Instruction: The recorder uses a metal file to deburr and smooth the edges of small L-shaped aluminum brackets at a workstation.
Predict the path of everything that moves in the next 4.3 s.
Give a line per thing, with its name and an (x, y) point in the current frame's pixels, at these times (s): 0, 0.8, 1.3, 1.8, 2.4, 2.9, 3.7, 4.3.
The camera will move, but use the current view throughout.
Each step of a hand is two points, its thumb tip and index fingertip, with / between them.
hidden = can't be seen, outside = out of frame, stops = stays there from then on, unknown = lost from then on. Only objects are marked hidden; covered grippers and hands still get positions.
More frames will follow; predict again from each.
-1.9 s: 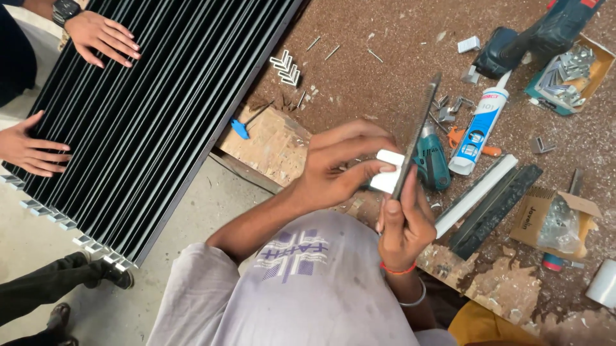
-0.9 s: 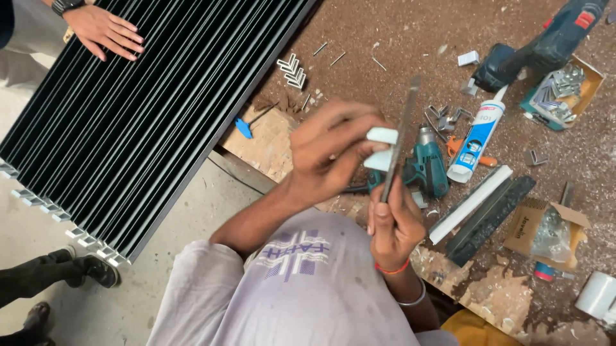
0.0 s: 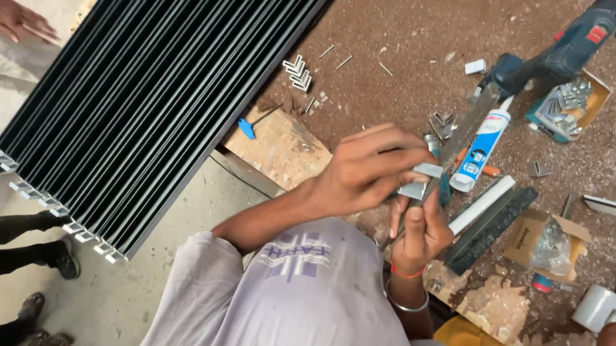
flat metal file: (438, 173) (391, 170) (452, 173) (423, 175) (384, 167) (365, 198) (369, 195) (396, 184)
L-shaped aluminum bracket: (421, 181) (389, 129) (436, 165) (419, 139) (377, 131) (338, 97) (396, 129) (424, 162)
left hand: (411, 160)/(423, 144) (394, 127)/(399, 106) (432, 149)/(443, 132) (418, 131)/(424, 111) (383, 124)/(385, 103) (330, 80)/(349, 52) (394, 146)/(416, 93) (423, 183)/(440, 111)
right hand: (414, 208)/(420, 171) (384, 218)/(396, 183) (418, 213)/(429, 178) (401, 215)/(418, 182) (379, 206)/(392, 174) (363, 222)/(375, 195) (371, 218)/(379, 190) (386, 217)/(394, 194)

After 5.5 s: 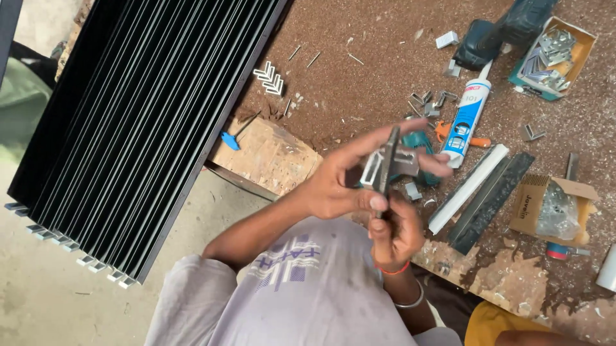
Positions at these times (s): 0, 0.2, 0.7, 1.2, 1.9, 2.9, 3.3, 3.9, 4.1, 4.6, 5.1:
flat metal file: (383, 187) (387, 193) (361, 184) (369, 178) (382, 184) (349, 196) (375, 195) (389, 184) (378, 181) (397, 175) (376, 186)
L-shaped aluminum bracket: (388, 165) (392, 166) (355, 144) (366, 159) (372, 162) (299, 112) (336, 141) (376, 168) (372, 153) (386, 169) (379, 140)
left hand: (385, 202)/(417, 121) (387, 205)/(421, 140) (353, 186)/(382, 133) (354, 181)/(391, 143) (370, 186)/(383, 114) (290, 152)/(302, 24) (332, 191)/(359, 117) (374, 201)/(390, 149) (373, 189)/(394, 142) (386, 198)/(402, 151) (385, 172)/(402, 133)
right hand: (378, 218)/(387, 193) (383, 223)/(395, 200) (366, 216)/(377, 192) (367, 214)/(376, 190) (378, 215)/(383, 195) (359, 225)/(363, 205) (374, 225)/(383, 200) (378, 219)/(379, 197) (374, 220)/(380, 195) (381, 215)/(385, 194) (374, 218)/(383, 199)

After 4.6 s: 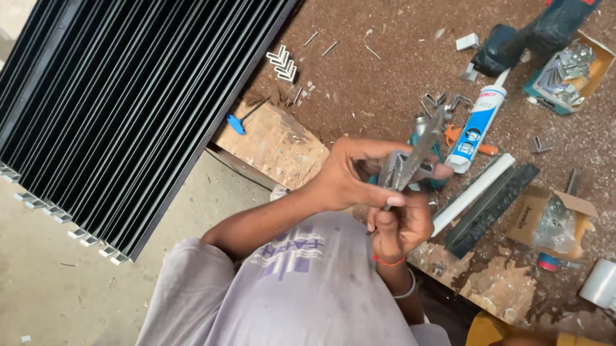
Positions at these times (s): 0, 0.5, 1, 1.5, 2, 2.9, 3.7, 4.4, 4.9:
flat metal file: (406, 175) (382, 184) (416, 182) (390, 192) (410, 172) (348, 126) (324, 135) (330, 136) (310, 188)
L-shaped aluminum bracket: (402, 169) (399, 139) (410, 177) (401, 151) (399, 163) (323, 123) (313, 133) (299, 142) (296, 201)
left hand: (400, 199)/(420, 152) (402, 173)/(424, 134) (404, 207)/(431, 162) (403, 191)/(428, 145) (399, 195)/(416, 150) (335, 131)/(330, 104) (314, 143)/(313, 108) (300, 160)/(303, 124) (304, 213)/(292, 177)
right hand: (386, 215)/(391, 193) (377, 217)/(387, 198) (393, 217)/(402, 200) (383, 226)/(396, 208) (392, 214)/(399, 189) (353, 167)/(356, 150) (328, 179)/(346, 161) (338, 187)/(348, 169) (320, 226)/(331, 212)

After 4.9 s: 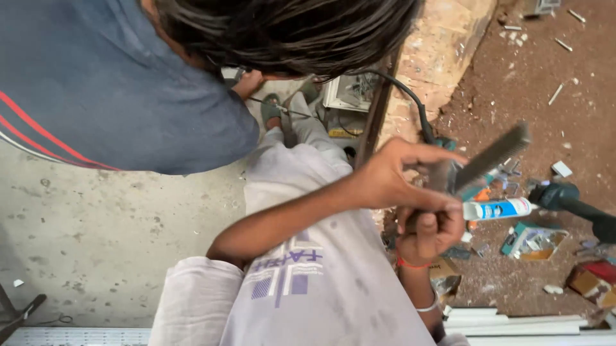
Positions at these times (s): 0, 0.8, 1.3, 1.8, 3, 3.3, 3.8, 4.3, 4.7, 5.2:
flat metal file: (457, 183) (406, 198) (380, 191) (394, 173) (421, 182) (403, 197) (383, 182) (418, 168) (454, 161) (493, 177)
L-shaped aluminum bracket: (443, 178) (404, 176) (365, 155) (385, 170) (384, 228) (368, 240) (323, 204) (418, 105) (528, 105) (582, 128)
left hand: (449, 206)/(471, 163) (401, 210)/(425, 162) (363, 209)/(391, 130) (385, 225)/(409, 148) (390, 258)/(402, 203) (380, 274)/(396, 218) (322, 249)/(352, 180) (399, 92)/(431, 48) (533, 108)/(558, 77) (564, 164)/(601, 127)
right hand: (434, 221)/(427, 202) (378, 232)/(388, 204) (370, 218)/(385, 202) (371, 195)/(400, 191) (392, 205)/(412, 205) (376, 217)/(394, 219) (370, 200)/(389, 192) (397, 188)/(417, 175) (434, 180)/(448, 162) (473, 193)/(481, 172)

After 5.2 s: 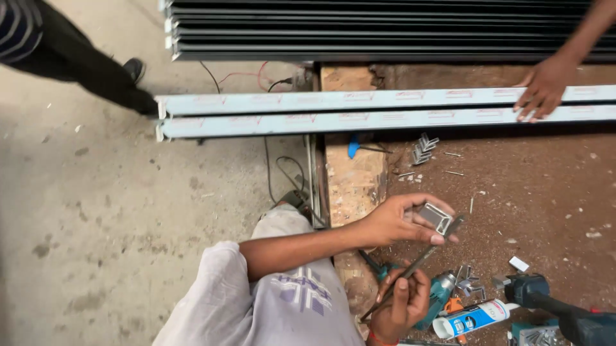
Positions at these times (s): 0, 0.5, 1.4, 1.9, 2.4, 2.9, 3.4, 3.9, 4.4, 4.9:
flat metal file: (416, 265) (425, 309) (440, 323) (471, 332) (437, 312) (433, 320) (454, 328) (441, 322) (446, 323) (464, 329)
L-shaped aluminum bracket: (436, 218) (456, 274) (496, 305) (485, 324) (499, 294) (496, 303) (479, 317) (491, 313) (493, 312) (476, 316)
left hand: (435, 243)/(451, 216) (450, 294)/(471, 279) (480, 336)/(533, 306) outside/(530, 283) (493, 332)/(542, 265) (486, 340)/(542, 270) (467, 343)/(522, 302) outside/(540, 268) (482, 342)/(544, 271) (470, 342)/(526, 276)
right hand: (404, 281)/(409, 264) (412, 317)/(423, 309) (422, 338)/(429, 326) outside/(445, 337) (417, 327)/(425, 315) (418, 335)/(421, 318) (436, 341)/(438, 325) (426, 335)/(426, 317) (427, 338)/(428, 317) (446, 342)/(444, 325)

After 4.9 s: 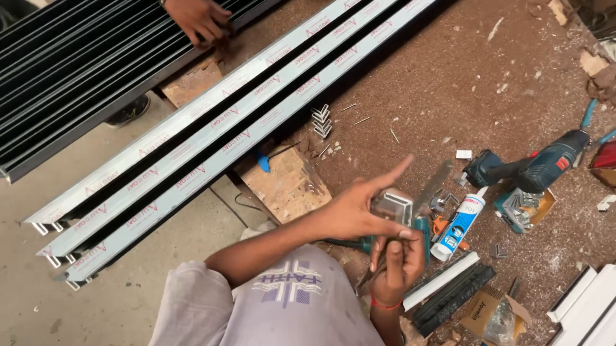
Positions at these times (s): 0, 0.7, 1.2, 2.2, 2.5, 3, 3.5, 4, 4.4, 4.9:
flat metal file: (407, 223) (418, 228) (425, 219) (385, 236) (378, 229) (379, 231) (374, 234) (388, 226) (396, 219) (380, 234)
L-shaped aluminum bracket: (396, 208) (399, 220) (409, 200) (386, 176) (371, 167) (366, 183) (363, 180) (381, 192) (388, 207) (384, 190)
left hand: (404, 231)/(405, 149) (400, 244)/(414, 157) (415, 230)/(426, 144) (384, 178)/(397, 144) (370, 169)/(373, 152) (369, 177)/(379, 149) (367, 182)/(377, 150) (379, 189)/(387, 177) (385, 201)/(393, 191) (385, 190)/(393, 179)
right hand: (399, 245)/(396, 232) (407, 254)/(402, 243) (404, 250)/(407, 224) (384, 253)/(375, 236) (377, 248)/(371, 233) (376, 253)/(379, 238) (371, 251)/(375, 239) (379, 245)/(395, 214) (388, 239)/(404, 208) (374, 253)/(388, 226)

